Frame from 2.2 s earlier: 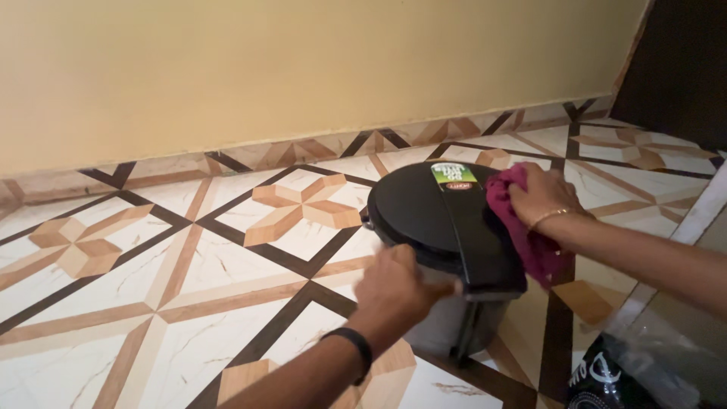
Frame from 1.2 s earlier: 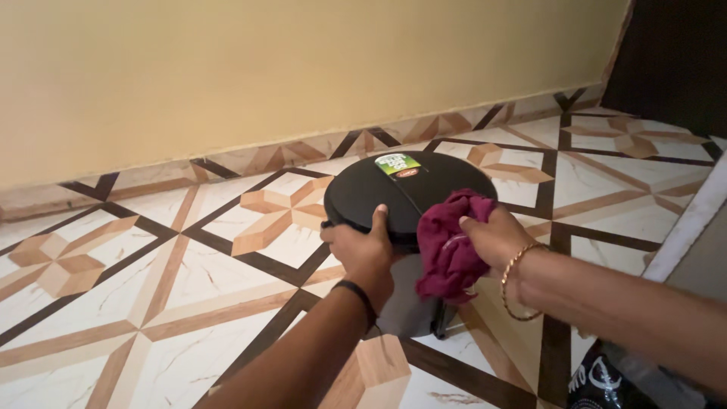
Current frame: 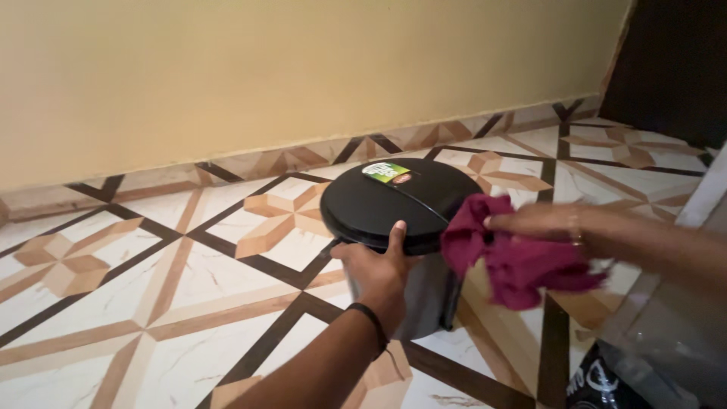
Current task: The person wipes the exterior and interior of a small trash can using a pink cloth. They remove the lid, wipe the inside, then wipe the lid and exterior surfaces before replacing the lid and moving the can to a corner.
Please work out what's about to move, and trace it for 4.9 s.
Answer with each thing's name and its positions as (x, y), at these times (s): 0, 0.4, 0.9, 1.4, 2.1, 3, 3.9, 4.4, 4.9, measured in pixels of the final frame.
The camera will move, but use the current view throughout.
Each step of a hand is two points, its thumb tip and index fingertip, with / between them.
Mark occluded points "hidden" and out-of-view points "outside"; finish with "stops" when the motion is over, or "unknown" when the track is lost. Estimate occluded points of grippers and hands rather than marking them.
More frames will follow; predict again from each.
gray pedal trash can with black lid: (403, 241) (410, 251) (430, 272) (445, 284) (440, 277) (440, 263) (463, 274) (452, 274) (456, 271)
pink cloth: (511, 252) (351, 257) (332, 221) (392, 224) (427, 222) (501, 196) (417, 149) (517, 221) (532, 215)
left hand: (401, 225)/(361, 232) (361, 229)/(367, 235) (337, 223)/(342, 233) (332, 205)/(343, 219) (329, 224)/(336, 243) (356, 162)/(356, 171) (405, 144)/(405, 142) (405, 153)/(395, 154) (421, 140)/(407, 146)
right hand: (480, 223)/(493, 246) (371, 288)/(347, 240) (360, 252)/(350, 220) (402, 273)/(406, 213) (431, 256)/(443, 208) (525, 134)/(505, 166) (458, 154)/(433, 126) (491, 195)/(484, 199) (502, 190)/(496, 187)

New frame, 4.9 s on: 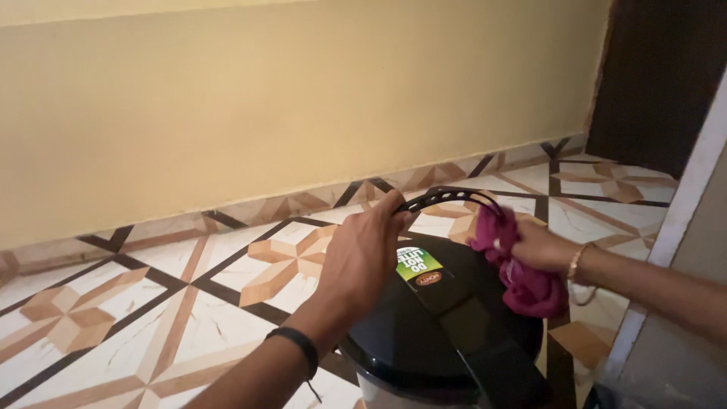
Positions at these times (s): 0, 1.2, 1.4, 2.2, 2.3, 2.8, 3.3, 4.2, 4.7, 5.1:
gray pedal trash can with black lid: (443, 329) (431, 316) (445, 315) (377, 332) (376, 331) (373, 327) (369, 316) (355, 336) (392, 345) (452, 342)
pink cloth: (517, 264) (499, 269) (486, 230) (445, 247) (432, 249) (468, 285) (471, 281) (457, 260) (359, 221) (382, 271)
left hand: (405, 211)/(394, 215) (404, 210)/(400, 186) (432, 217)/(424, 217) (397, 203)/(386, 200) (392, 200)/(384, 205) (399, 215)/(390, 221) (397, 230)/(386, 231) (274, 225)/(278, 236) (290, 257)/(301, 278) (335, 326)/(330, 301)
right hand: (487, 240)/(483, 236) (421, 221)/(425, 219) (442, 194)/(442, 176) (448, 231)/(445, 173) (427, 228)/(418, 177) (452, 248)/(444, 224) (435, 250)/(425, 221) (419, 241)/(418, 207) (344, 213)/(320, 198) (336, 326)/(329, 311)

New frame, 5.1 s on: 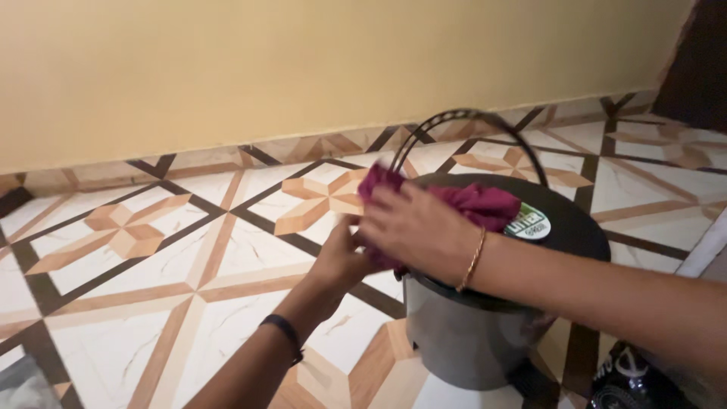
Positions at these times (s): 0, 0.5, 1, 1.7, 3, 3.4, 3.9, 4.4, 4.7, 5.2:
gray pedal trash can with black lid: (494, 278) (495, 290) (514, 264) (502, 257) outside hidden hidden hidden outside outside
pink cloth: (432, 204) (401, 202) (311, 315) (311, 315) (311, 315) hidden hidden hidden hidden hidden
left hand: (383, 251)/(377, 229) (360, 136)/(349, 121) (353, 209)/(342, 175) (442, 183)/(422, 172) (485, 7)/(466, 41) outside unknown
right hand: (387, 247)/(382, 233) (385, 152)/(374, 138) (351, 180)/(378, 150) (521, 134)/(548, 119) outside unknown

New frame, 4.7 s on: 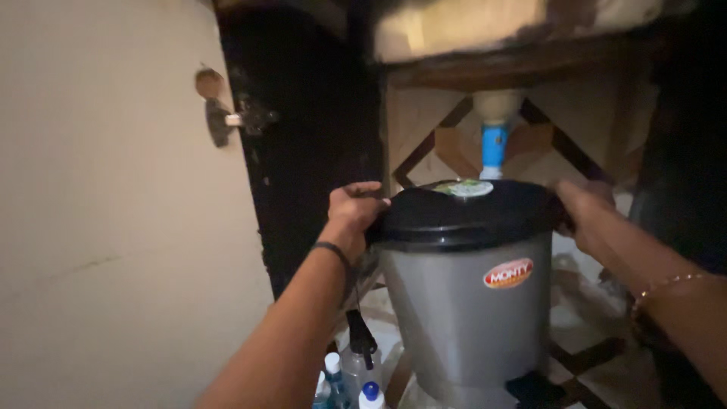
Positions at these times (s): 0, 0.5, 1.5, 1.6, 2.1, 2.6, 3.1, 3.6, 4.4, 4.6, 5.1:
gray pedal trash can with black lid: (468, 290) (438, 337) (430, 328) (411, 320) (414, 309) (405, 303) (404, 303) (411, 299) (394, 330) (400, 296) (400, 296)
left hand: (386, 200)/(382, 186) (384, 276)/(385, 261) (421, 338)/(420, 285) (386, 315)/(394, 278) (397, 287)/(364, 271) (357, 284)/(366, 282) (389, 290)/(375, 288) (405, 287)/(391, 284) (365, 292)/(352, 280) (355, 314)/(346, 302) outside/(316, 377)
right hand: (554, 184)/(549, 187) (483, 266)/(515, 269) (465, 290)/(482, 298) (446, 291)/(457, 299) (445, 289)/(463, 278) (435, 283)/(451, 284) (437, 282)/(450, 279) (439, 281)/(454, 274) (390, 279)/(409, 249) (362, 269)/(374, 239) (351, 383)/(345, 343)

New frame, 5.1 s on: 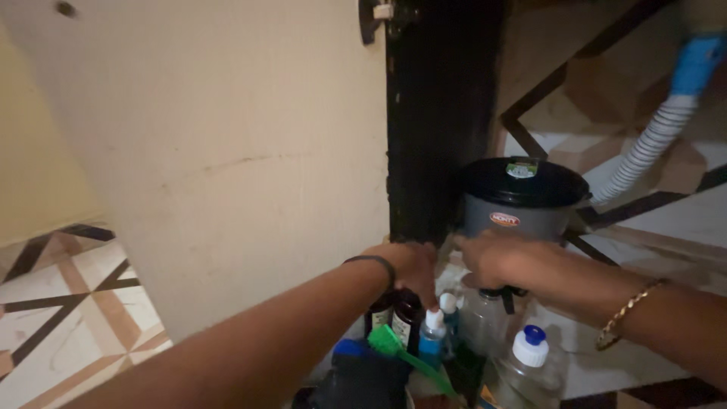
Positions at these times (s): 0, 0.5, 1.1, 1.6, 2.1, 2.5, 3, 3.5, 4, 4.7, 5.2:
clear spray bottle with black trigger: (486, 324) (541, 317) outside outside outside outside stops
clear dish soap bottle with blue and white cap: (523, 375) (523, 375) hidden hidden hidden hidden (487, 398) (513, 314) (585, 234) outside outside
left hand: (433, 316)/(419, 273) (567, 294)/(558, 258) outside (712, 258)/(681, 224) (660, 234)/(629, 209) (588, 236)/(560, 174) (443, 341)/(429, 311) (561, 323)/(537, 255) (685, 216)/(644, 148) (682, 266)/(639, 224) (623, 263)/(594, 229)
right hand: (462, 286)/(457, 249) (554, 292)/(545, 269) outside outside outside (725, 218)/outside (488, 384)/(498, 336) (539, 262)/(569, 250) (656, 124)/(695, 143) outside outside

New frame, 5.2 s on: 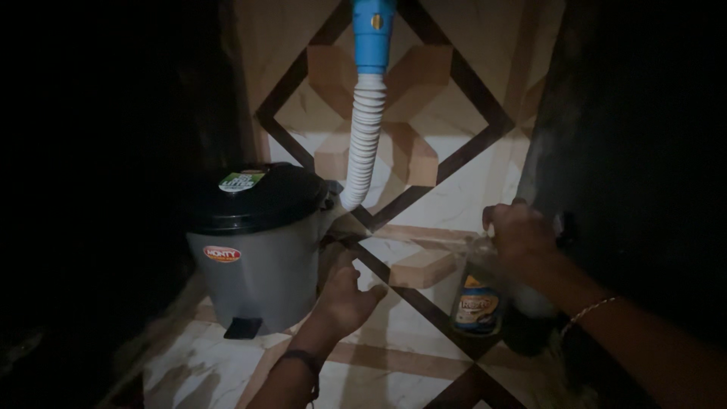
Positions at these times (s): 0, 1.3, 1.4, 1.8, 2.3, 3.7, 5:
clear dish soap bottle with blue and white cap: (482, 290) (446, 303) stops
dark brown bottle with label: outside outside outside outside outside (280, 329) (451, 328)
left hand: (384, 290)/(357, 253) (14, 295)/outside outside outside outside (362, 284)/(290, 208) (293, 319)/(290, 282)
right hand: (492, 244)/(492, 229) (26, 225)/(13, 150) outside outside outside (278, 221)/(307, 193) (454, 300)/(453, 287)

